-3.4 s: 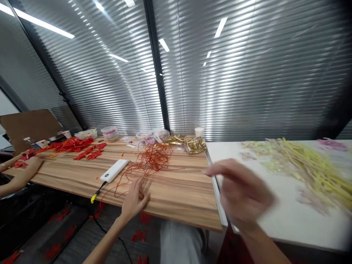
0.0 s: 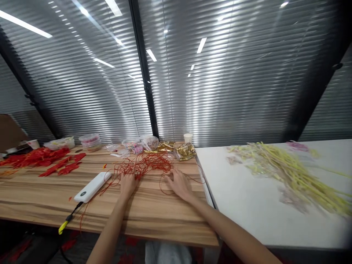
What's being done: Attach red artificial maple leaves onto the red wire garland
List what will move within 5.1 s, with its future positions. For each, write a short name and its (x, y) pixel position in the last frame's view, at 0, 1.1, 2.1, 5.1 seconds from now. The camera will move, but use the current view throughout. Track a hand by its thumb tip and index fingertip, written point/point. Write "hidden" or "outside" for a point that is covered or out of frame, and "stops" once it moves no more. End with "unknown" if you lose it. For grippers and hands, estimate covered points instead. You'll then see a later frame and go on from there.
tangled red wire garland: (146, 164) (145, 160) (143, 169) (138, 155)
left hand: (137, 176)/(135, 166) (136, 163)/(128, 148) (162, 169)/(163, 174) (151, 152)/(145, 150)
right hand: (168, 176)/(170, 176) (160, 188)/(164, 183) (169, 182)/(166, 183) (292, 215)/(279, 195)

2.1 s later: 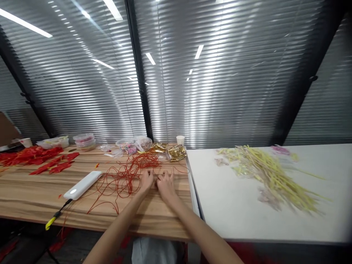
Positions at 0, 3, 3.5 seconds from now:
tangled red wire garland: (135, 169) (130, 155) (135, 168)
left hand: (153, 169)/(154, 174) (142, 152)/(137, 150) (152, 162)/(145, 162)
right hand: (158, 182)/(156, 182) (255, 208)/(246, 191) (154, 176)/(152, 183)

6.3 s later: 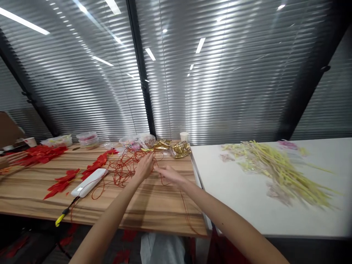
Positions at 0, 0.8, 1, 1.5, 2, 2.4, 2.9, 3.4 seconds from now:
tangled red wire garland: (132, 164) (124, 159) (124, 153) (136, 170) (139, 169) (139, 168) (143, 168) (146, 173)
left hand: (154, 161)/(154, 160) (141, 158)/(142, 156) (141, 154)/(143, 150) (159, 175)/(161, 172) (159, 177)/(162, 173) (155, 173)/(158, 168) (157, 177)/(159, 172) (161, 180)/(163, 171)

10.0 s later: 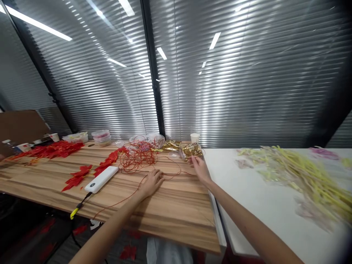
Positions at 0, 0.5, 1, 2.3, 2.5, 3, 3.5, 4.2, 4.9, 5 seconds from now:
red two-leaf maple sprig: hidden hidden hidden hidden hidden hidden (140, 111) (179, 168) (182, 166) (181, 166)
left hand: (163, 179)/(164, 174) (157, 163)/(161, 160) (160, 173)/(162, 166) (92, 179)/(83, 171) (106, 176)/(98, 166) (114, 160)/(106, 164) (134, 125)/(141, 132) (177, 158)/(180, 161) (178, 160)/(180, 163) (178, 161)/(179, 163)
right hand: (192, 156)/(189, 159) (193, 163)/(187, 167) (194, 164)/(191, 165) (193, 165)/(191, 165) (193, 165)/(191, 164) (193, 164)/(191, 164) (192, 165)/(189, 162) (207, 162)/(205, 160) (201, 168)/(194, 167) (200, 168)/(192, 166)

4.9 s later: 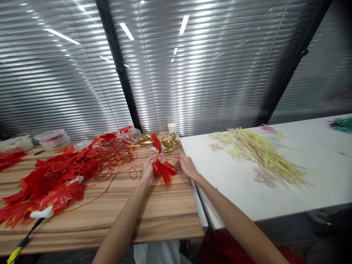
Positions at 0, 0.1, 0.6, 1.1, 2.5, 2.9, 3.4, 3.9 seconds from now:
red two-leaf maple sprig: (161, 161) (160, 161) (157, 159) (169, 164) (170, 163) stops
left hand: (157, 156)/(158, 158) (157, 156)/(158, 158) (157, 156)/(156, 158) (169, 162)/(169, 160) (168, 162)/(166, 159) (169, 163)/(168, 161) stops
right hand: (181, 159)/(174, 159) (180, 160)/(172, 159) (171, 167)/(165, 162) (173, 159)/(173, 159) (171, 162)/(170, 159) stops

